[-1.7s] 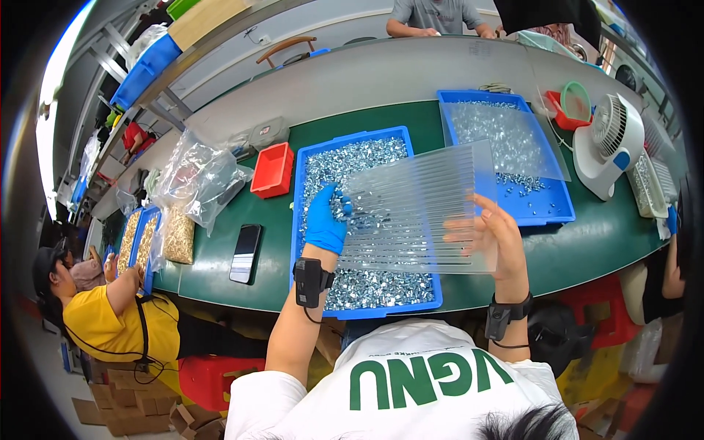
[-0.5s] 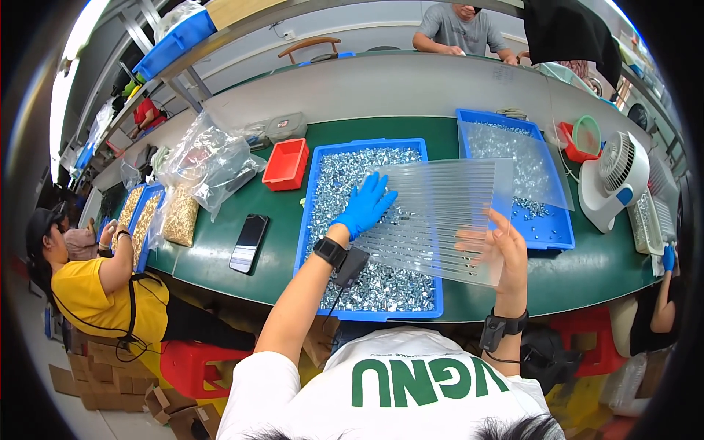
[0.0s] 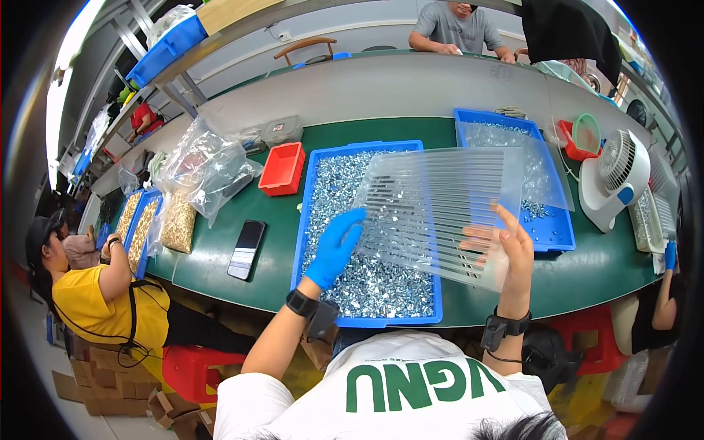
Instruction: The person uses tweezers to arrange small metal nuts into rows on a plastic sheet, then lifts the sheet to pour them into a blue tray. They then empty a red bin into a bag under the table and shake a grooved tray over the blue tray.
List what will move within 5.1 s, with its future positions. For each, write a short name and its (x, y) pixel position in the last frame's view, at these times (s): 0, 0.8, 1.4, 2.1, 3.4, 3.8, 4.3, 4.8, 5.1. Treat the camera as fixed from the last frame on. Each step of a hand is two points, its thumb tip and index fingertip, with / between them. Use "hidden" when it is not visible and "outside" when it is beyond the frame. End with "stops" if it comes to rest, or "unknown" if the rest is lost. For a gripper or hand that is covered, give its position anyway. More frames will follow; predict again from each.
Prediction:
clear grooved plastic tray: (440, 214) (451, 218) (457, 218) (457, 221) hidden (450, 217) stops
left hand: (365, 238)/(365, 215) (364, 246)/(359, 236) (385, 188)/(390, 192) (421, 198)/(421, 178) (370, 261)/(367, 253) (425, 211)/(422, 207) (388, 182)/(405, 188) (383, 212)/(374, 192) (449, 240)/(448, 204)

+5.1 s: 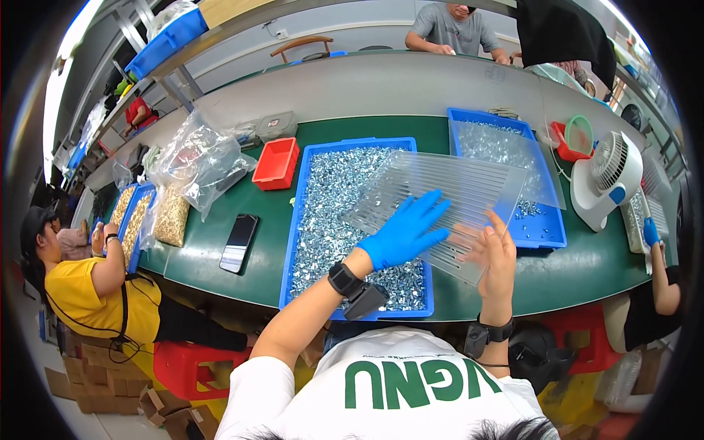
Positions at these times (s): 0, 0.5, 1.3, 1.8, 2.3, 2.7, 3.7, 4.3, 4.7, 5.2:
clear grooved plastic tray: (440, 212) (443, 211) (480, 198) (461, 207) (437, 208) (433, 209) (425, 208) (433, 200) stops
left hand: (440, 234)/(439, 199) (374, 226)/(370, 208) (380, 236)/(370, 217) (363, 203)/(359, 199) (377, 183)/(379, 186) (368, 177)/(376, 181) (383, 177)/(409, 185) (362, 221)/(359, 204) (377, 261)/(364, 246) (369, 238)/(363, 233)
right hand: (490, 227)/(485, 210) (490, 226)/(485, 209) (541, 233)/(540, 208) (520, 232)/(515, 208) (475, 224)/(471, 204) (470, 225)/(468, 206) (469, 226)/(468, 208) (477, 218)/(474, 199) stops

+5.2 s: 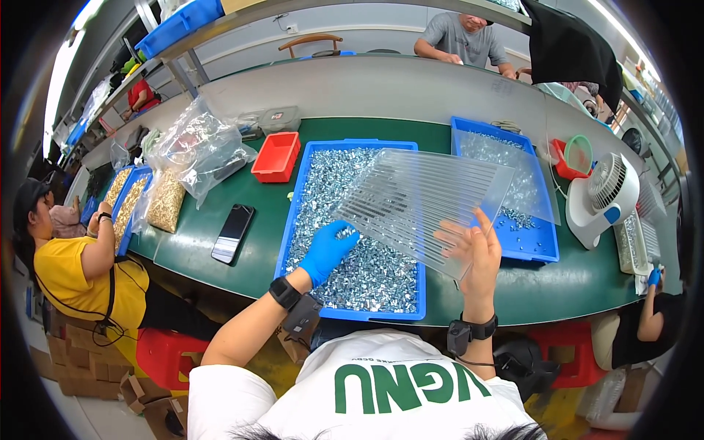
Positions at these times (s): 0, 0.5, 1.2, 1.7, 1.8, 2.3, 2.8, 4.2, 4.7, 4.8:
clear grooved plastic tray: (430, 207) (426, 209) (432, 210) (431, 211) (431, 211) (429, 211) (427, 210) (478, 208) (476, 216) (471, 217)
left hand: (364, 238)/(359, 233) (397, 169)/(408, 176) (352, 179)/(367, 184) (350, 189)/(361, 196) (344, 193)/(357, 198) (353, 212)/(346, 192) (442, 230)/(444, 194) (382, 232)/(371, 217) (365, 226)/(364, 218) (363, 215)/(362, 212)

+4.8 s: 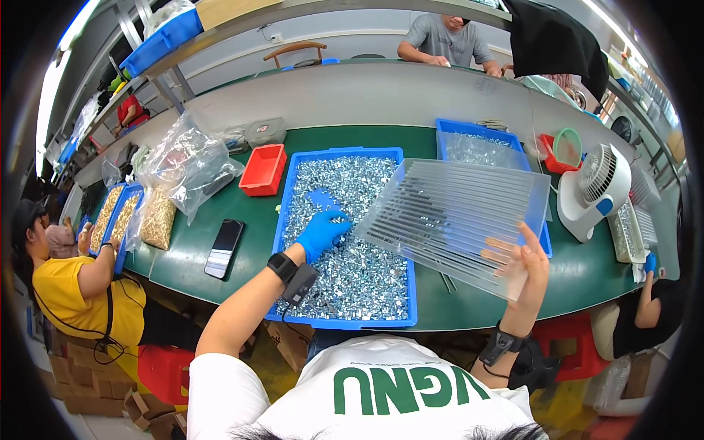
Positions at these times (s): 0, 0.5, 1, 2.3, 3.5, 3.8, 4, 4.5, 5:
clear grooved plastic tray: (460, 221) (431, 222) (427, 223) (424, 222) (421, 224) (424, 223) (423, 224) (424, 220) (446, 206)
left hand: (353, 224)/(352, 220) (435, 199)/(429, 198) (455, 200)/(449, 194) (325, 227)/(317, 221) (393, 196)/(402, 199) (398, 181)/(413, 172) (384, 189)/(382, 173) (387, 269)/(403, 246) (356, 254)/(343, 238)
right hand: (526, 246)/(519, 221) (479, 237)/(471, 215) (476, 237)/(468, 216) (482, 233)/(473, 214) (473, 235)/(466, 216) (472, 237)/(465, 217) (469, 238)/(462, 218) (473, 236)/(466, 214) (475, 235)/(481, 211)

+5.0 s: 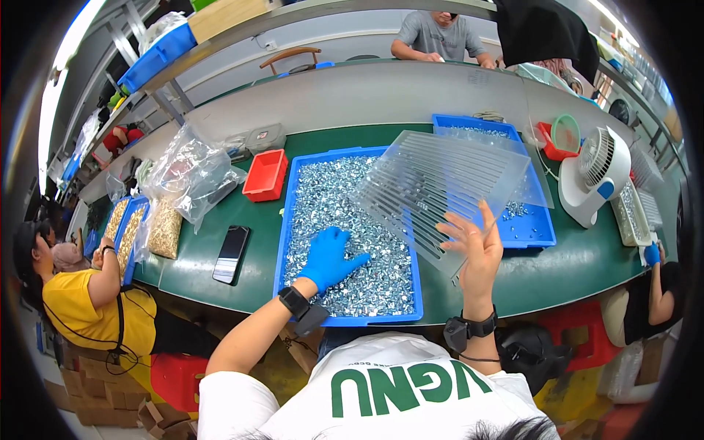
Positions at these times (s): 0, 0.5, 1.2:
clear grooved plastic tray: (442, 198) (428, 199) (428, 204)
left hand: (359, 253)/(346, 238) (363, 262)/(359, 249) (396, 203)/(395, 202)
right hand: (473, 225)/(478, 201) (466, 224)/(468, 204) (456, 228)/(464, 207)

